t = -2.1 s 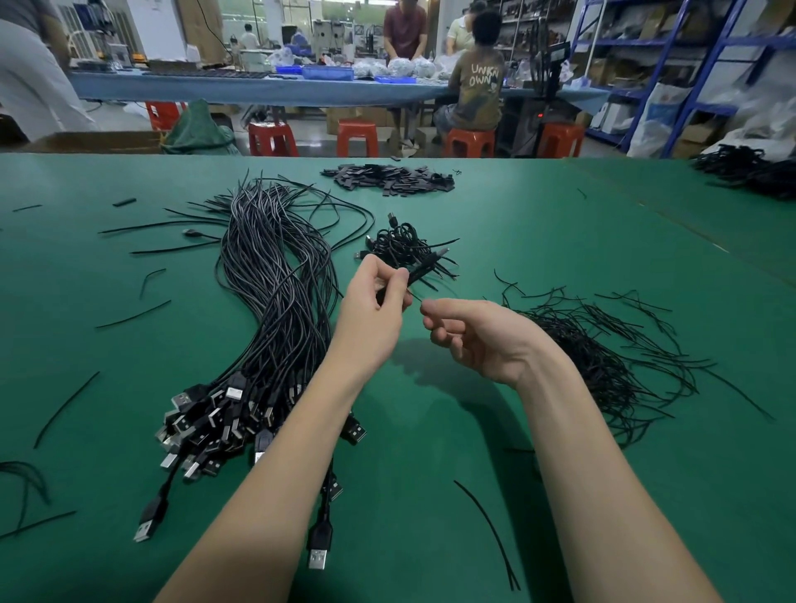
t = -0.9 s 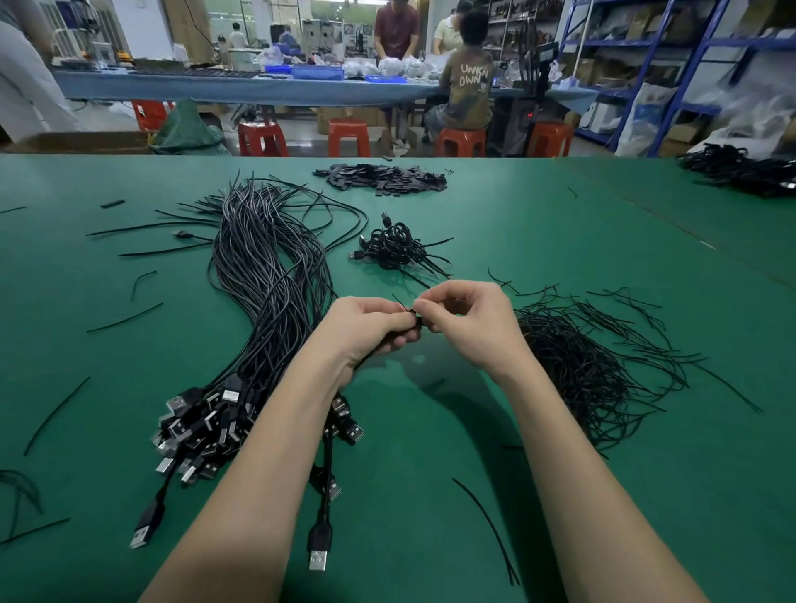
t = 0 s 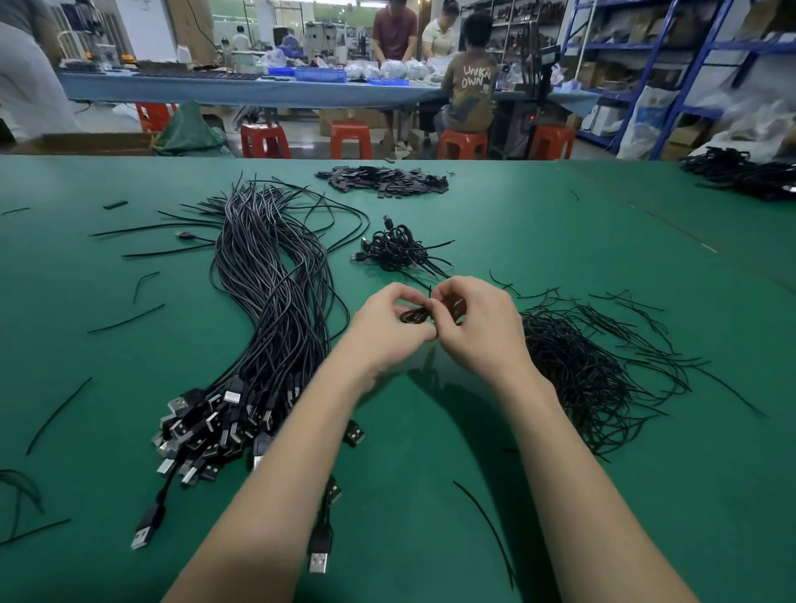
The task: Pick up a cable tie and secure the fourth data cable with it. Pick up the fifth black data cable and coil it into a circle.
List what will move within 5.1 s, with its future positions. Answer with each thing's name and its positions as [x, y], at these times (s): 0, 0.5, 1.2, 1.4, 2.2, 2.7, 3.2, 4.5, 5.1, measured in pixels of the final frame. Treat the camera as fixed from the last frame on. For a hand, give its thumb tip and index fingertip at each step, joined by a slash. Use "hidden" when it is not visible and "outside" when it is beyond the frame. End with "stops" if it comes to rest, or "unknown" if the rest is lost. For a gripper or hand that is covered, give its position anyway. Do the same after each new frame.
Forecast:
black USB cable: [419, 315] [431, 303] [403, 321] [405, 319] [399, 317] [396, 313] [396, 313] [424, 238] [421, 261]
black twist tie: [429, 300] [435, 309] [413, 318] [410, 320] [405, 322] [407, 317] [408, 313] hidden hidden
left hand: [429, 325]/[427, 307] [431, 313]/[426, 289] [401, 319]/[398, 311] [404, 319]/[401, 307] [405, 315]/[400, 303] [401, 312]/[394, 301] [403, 314]/[397, 304] [393, 305]/[396, 306] [391, 305]/[395, 306]
right hand: [430, 301]/[433, 305] [431, 313]/[439, 315] [413, 330]/[413, 310] [413, 321]/[415, 323] [409, 324]/[417, 330] [410, 319]/[416, 309] [417, 323]/[415, 312] [430, 247]/[424, 236] [425, 277]/[429, 243]

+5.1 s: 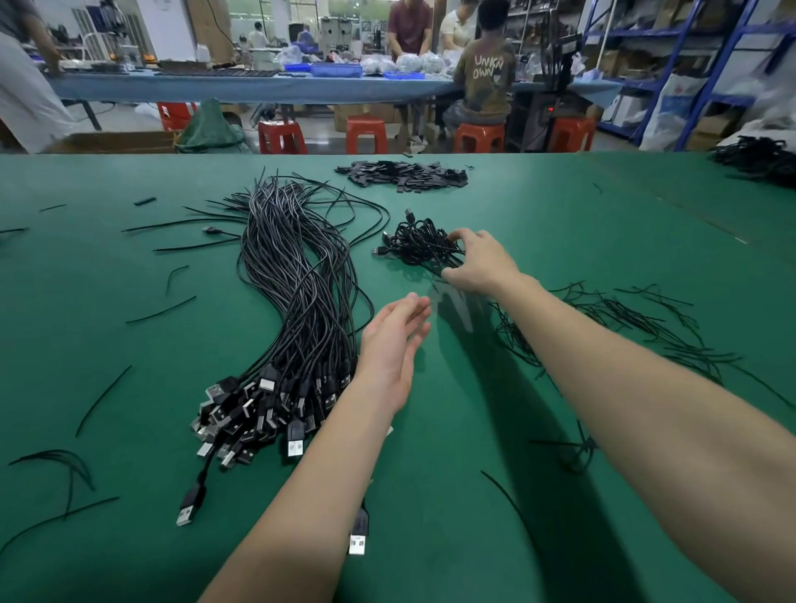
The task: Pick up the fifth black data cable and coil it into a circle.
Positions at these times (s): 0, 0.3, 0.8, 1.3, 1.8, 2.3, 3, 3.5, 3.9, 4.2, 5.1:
black USB cable: hidden hidden hidden [367, 316] [403, 291] [405, 278] [449, 390] [496, 393] [473, 296] [446, 280] [414, 315]
left hand: [416, 299]/[420, 299] [413, 301]/[419, 302] [408, 284]/[414, 301] [364, 333]/[353, 319] [409, 301]/[412, 313] [430, 359]/[402, 376] [429, 262]/[456, 288] [391, 243]/[392, 269] [458, 289]/[473, 338] [419, 272]/[446, 289] [349, 240]/[384, 223]
right hand: [448, 271]/[452, 237] [444, 310]/[442, 302] [403, 334]/[395, 306] [381, 337]/[383, 302] [408, 317]/[398, 283] [450, 280]/[429, 280] [432, 349]/[433, 357] [450, 370]/[446, 388] [471, 299]/[466, 278] [435, 280]/[448, 292] [436, 333]/[442, 360]

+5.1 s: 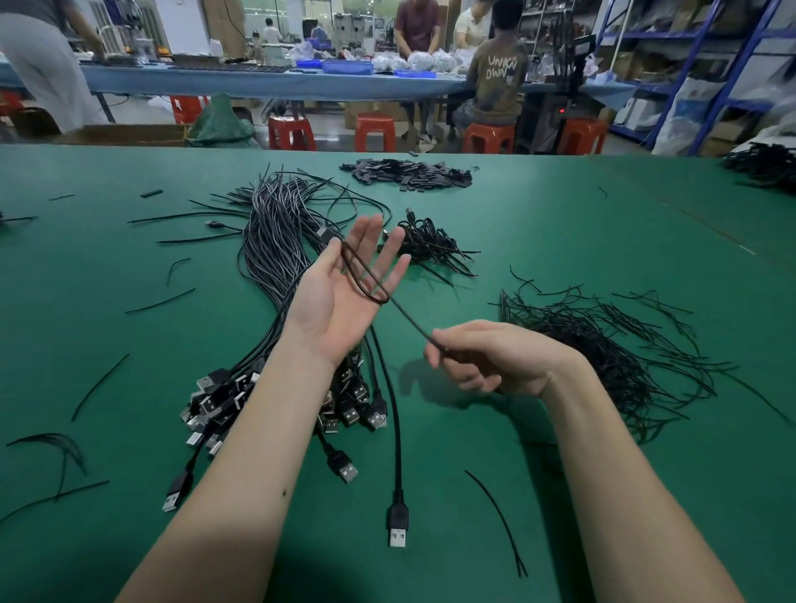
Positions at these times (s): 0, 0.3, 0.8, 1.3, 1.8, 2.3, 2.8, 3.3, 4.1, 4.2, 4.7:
black USB cable: [404, 313] [416, 327] [392, 297] [405, 311] [388, 301] [397, 298] [428, 298] [423, 285] [434, 301] stops
left hand: [343, 237]/[377, 221] [398, 254]/[430, 278] [362, 249]/[406, 249] [421, 269]/[442, 302] [376, 264]/[413, 274] [372, 254]/[379, 278] [409, 264]/[420, 299] [423, 284]/[430, 297] [425, 298]/[427, 307] stops
right hand: [426, 332]/[430, 358] [451, 302]/[449, 295] [407, 312]/[411, 310] [431, 325]/[449, 330] [402, 303]/[393, 325] [421, 359]/[422, 367] [438, 291]/[438, 287] [431, 274]/[431, 264] [480, 289]/[484, 298] [497, 318]/[501, 317] [489, 321]/[491, 324]

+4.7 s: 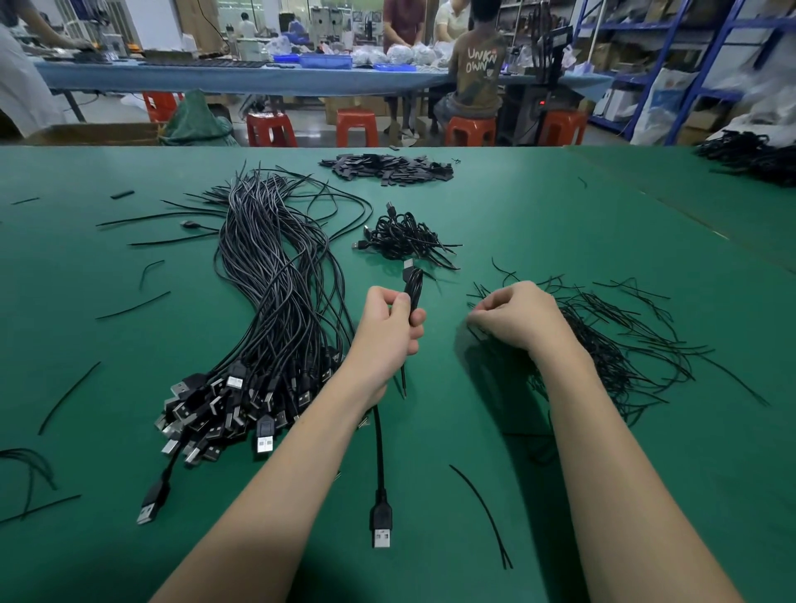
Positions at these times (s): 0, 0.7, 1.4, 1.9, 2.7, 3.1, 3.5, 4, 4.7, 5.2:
black USB cable: [410, 297] [408, 298] [398, 291] [436, 333] [398, 310] [397, 316] [397, 319] [400, 281] [387, 286] [383, 288]
black twist tie: [474, 331] [438, 250] [396, 285] [429, 311] [404, 303] [401, 306] [405, 311] [408, 279] [395, 285] [392, 284]
left hand: [401, 296]/[404, 304] [401, 298]/[403, 300] [386, 283]/[390, 293] [438, 323]/[423, 334] [401, 310]/[398, 304] [402, 310]/[401, 302] [406, 318]/[402, 311] [407, 285]/[390, 272] [395, 283]/[378, 280] [390, 281]/[373, 281]
right hand: [472, 313]/[474, 317] [442, 267]/[446, 254] [417, 290]/[417, 291] [443, 336]/[439, 331] [415, 311]/[411, 316] [403, 300]/[408, 303] [409, 305]/[412, 310] [407, 281]/[410, 292] [396, 283]/[400, 295] [398, 286]/[399, 296]

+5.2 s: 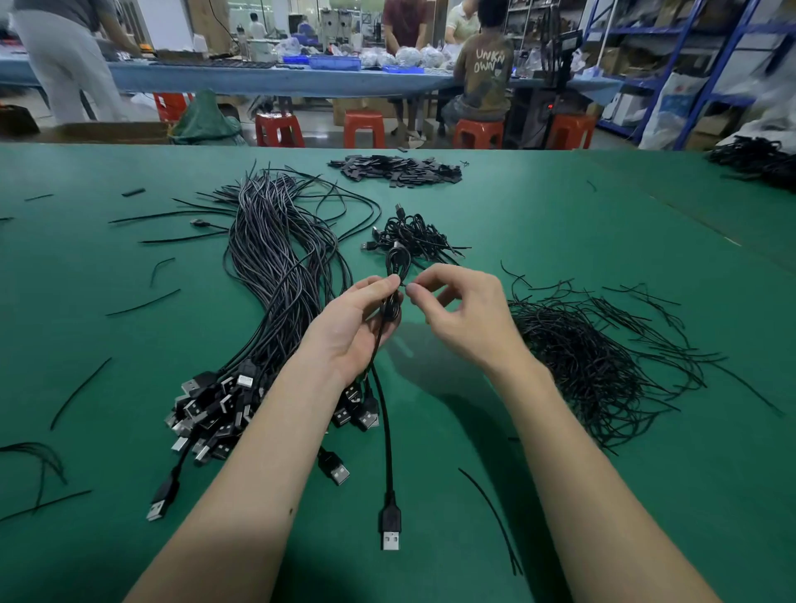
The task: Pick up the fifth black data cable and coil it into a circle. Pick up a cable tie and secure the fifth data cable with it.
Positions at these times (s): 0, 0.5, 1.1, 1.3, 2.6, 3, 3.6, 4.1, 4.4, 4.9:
black USB cable: [393, 290] [389, 291] [392, 298] [391, 299] [419, 232] [413, 240] [413, 240] [413, 240] [413, 240] hidden
black USB cable: [376, 374] [376, 374] [376, 374] [376, 374] [376, 374] [376, 374] [376, 374] [401, 353] [445, 284] [458, 378]
left hand: [400, 283]/[384, 282] [398, 284]/[384, 283] [400, 291]/[390, 291] [400, 291]/[394, 294] [428, 231]/[412, 217] [437, 279]/[435, 289] [393, 280]/[405, 303] [393, 281]/[406, 302] [392, 276]/[404, 299] [396, 234]/[438, 268]
right hand: [409, 288]/[410, 298] [408, 291]/[412, 294] [404, 297]/[412, 297] [406, 293]/[411, 299] [428, 295]/[422, 325] [425, 302]/[429, 332] [392, 374]/[366, 370] [392, 387]/[399, 376] [449, 287]/[456, 297] [439, 290]/[445, 306]

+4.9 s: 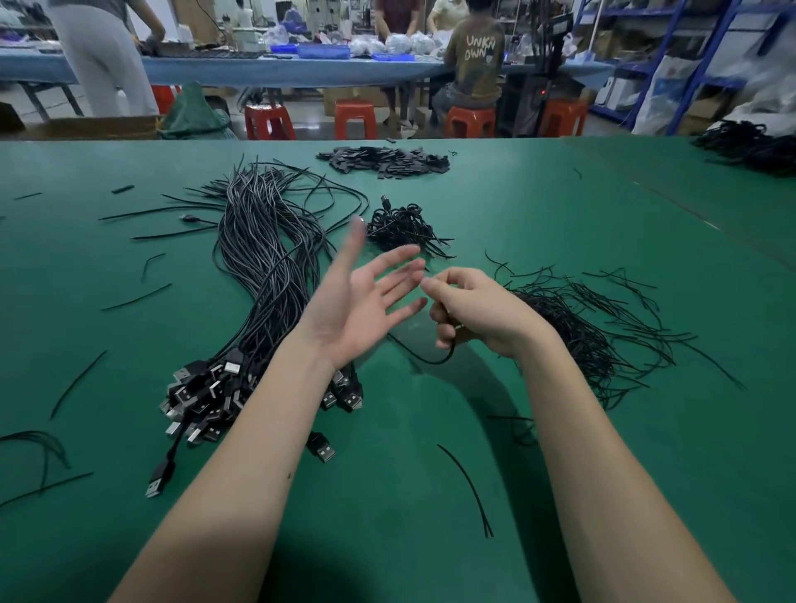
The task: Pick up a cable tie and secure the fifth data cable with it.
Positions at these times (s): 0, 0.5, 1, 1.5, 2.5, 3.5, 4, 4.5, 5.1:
black USB cable: [435, 361] [442, 365] [470, 369] [460, 373] [369, 316] [369, 291] [414, 288] [378, 276] [380, 273]
left hand: [374, 225]/[418, 257] [367, 281]/[361, 282] [345, 267]/[359, 286] [355, 239]/[352, 270] [346, 225]/[389, 229] [355, 225]/[400, 229] [410, 273]/[428, 310] [368, 240]/[406, 257] [369, 233]/[363, 254]
right hand: [419, 278]/[426, 293] [395, 344]/[394, 355] [446, 376]/[433, 393] [428, 374]/[445, 385] [405, 335]/[401, 329] [381, 314]/[380, 348] [436, 283]/[423, 272] [413, 303]/[392, 305] [414, 276]/[406, 279]

